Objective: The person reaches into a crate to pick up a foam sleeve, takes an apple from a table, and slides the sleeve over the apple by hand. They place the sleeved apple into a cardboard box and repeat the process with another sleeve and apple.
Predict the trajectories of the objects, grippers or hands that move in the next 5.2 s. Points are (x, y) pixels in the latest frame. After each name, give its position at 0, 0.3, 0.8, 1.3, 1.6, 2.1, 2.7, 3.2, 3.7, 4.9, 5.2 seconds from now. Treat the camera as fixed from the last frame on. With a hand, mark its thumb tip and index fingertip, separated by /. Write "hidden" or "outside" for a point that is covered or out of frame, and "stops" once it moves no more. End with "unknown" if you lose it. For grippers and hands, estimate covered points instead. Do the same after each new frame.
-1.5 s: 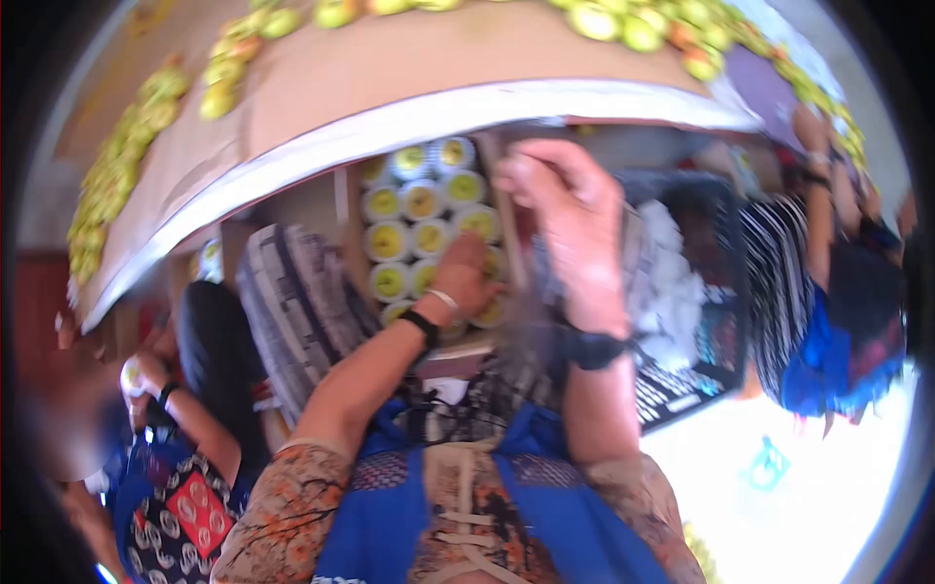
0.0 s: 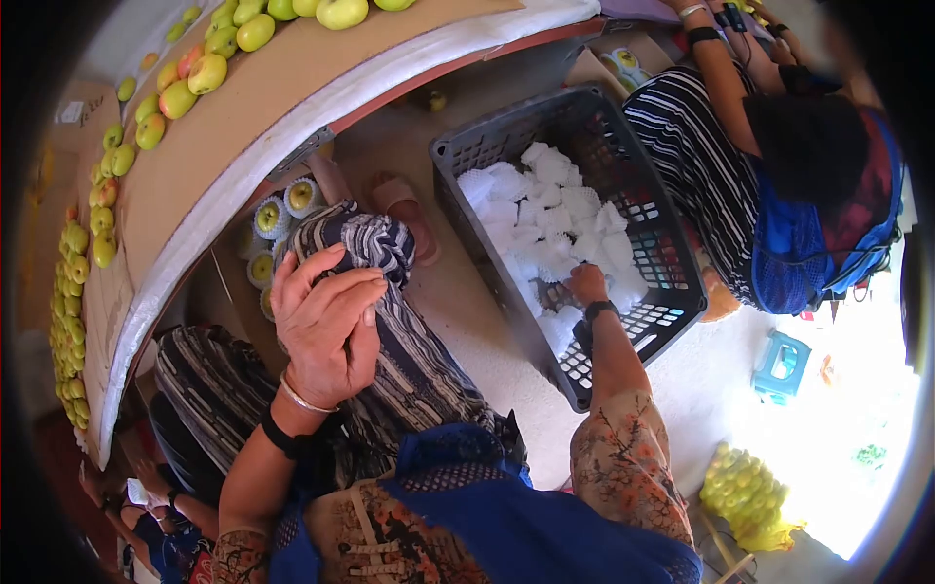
white foam net sleeve: hidden (566, 259) (555, 243) (418, 314) (395, 331) (338, 359) (338, 356) (321, 338) (313, 337) (330, 436) (400, 396)
left hand: (361, 310)/(379, 289) (359, 313)/(375, 290) (367, 306)/(377, 294) (393, 348)/(378, 321) (359, 346)/(358, 328) (308, 366)/(292, 366) (314, 334)/(301, 326) (307, 332)/(282, 328) (277, 328)/(262, 320) (365, 509)/(314, 453) (428, 450)/(426, 412)
right hand: (566, 281)/(570, 283) (555, 278)/(561, 273) (581, 245)/(578, 227) (455, 304)/(463, 261) (440, 315)/(441, 273) (377, 372)/(374, 347) (367, 376)/(372, 353) (339, 374)/(361, 345) (366, 361)/(357, 324) (303, 402)/(298, 373) (335, 270)/(308, 242)

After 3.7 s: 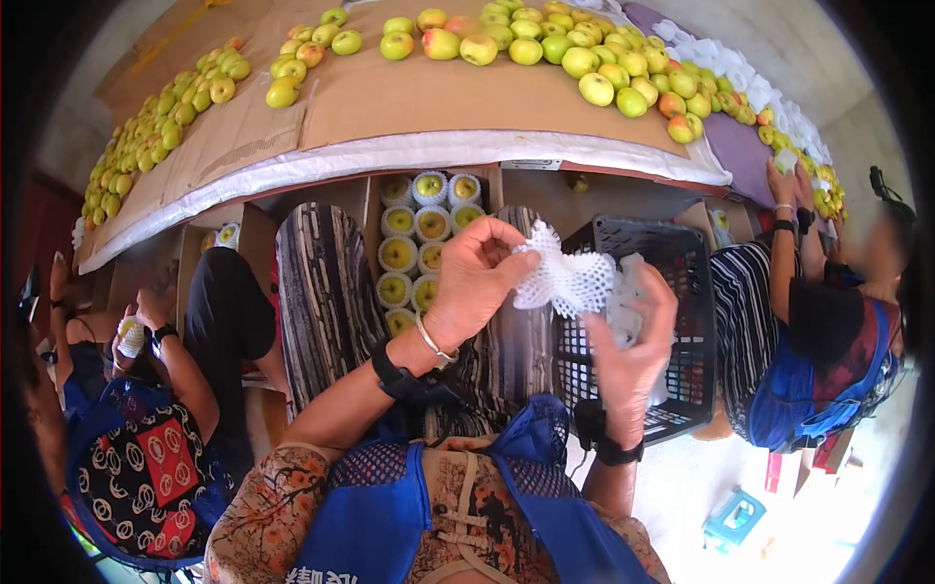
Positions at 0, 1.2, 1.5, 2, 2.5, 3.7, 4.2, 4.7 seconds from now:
white foam net sleeve: (561, 277) (576, 333) (595, 340) (596, 279) (557, 243) (604, 261) (600, 263) (597, 282)
white foam net sleeve: hidden hidden hidden hidden hidden hidden (586, 326) (647, 321)
left hand: (534, 258)/(522, 246) (615, 372)/(613, 321) (641, 356)/(647, 336) (611, 305)/(613, 254) (584, 221)/(591, 258) (615, 234)/(614, 246) (614, 239)/(612, 250) (623, 264)/(620, 267)
right hand: (611, 302)/(637, 277) (526, 314)/(531, 294) (559, 252)/(555, 225) (541, 284)/(544, 261) (521, 264)/(530, 244) (601, 298)/(600, 291) (581, 332)/(584, 322) (656, 333)/(651, 330)

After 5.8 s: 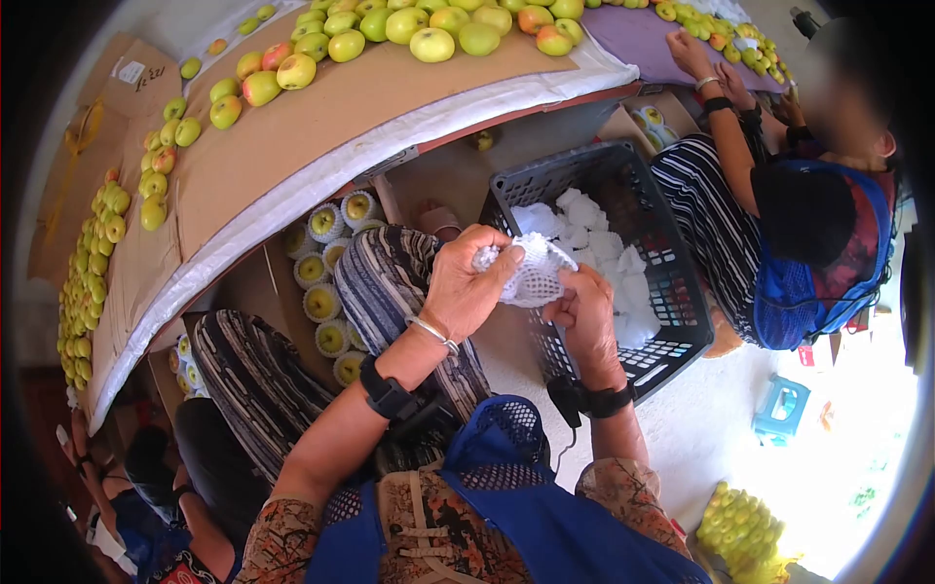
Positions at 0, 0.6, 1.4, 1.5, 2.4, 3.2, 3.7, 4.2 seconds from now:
white foam net sleeve: (486, 261) (489, 275) (468, 244) (475, 248) (498, 262) (498, 263) (494, 262) (479, 270)
white foam net sleeve: (533, 272) (546, 272) (534, 255) (535, 259) (540, 278) (533, 272) (528, 263) (505, 262)
left hand: (521, 252)/(512, 254) (527, 254)/(523, 256) (489, 234)/(483, 234) (501, 242)/(493, 240) (533, 271)/(527, 246) (536, 289)/(533, 238) (535, 285)/(529, 235) (500, 228)/(509, 234)
right hand: (569, 271)/(558, 281) (557, 276)/(550, 241) (583, 311)/(597, 302) (632, 289)/(629, 286) (550, 293)/(554, 262) (524, 298)/(528, 281) (523, 290)/(521, 274) (499, 302)/(493, 285)

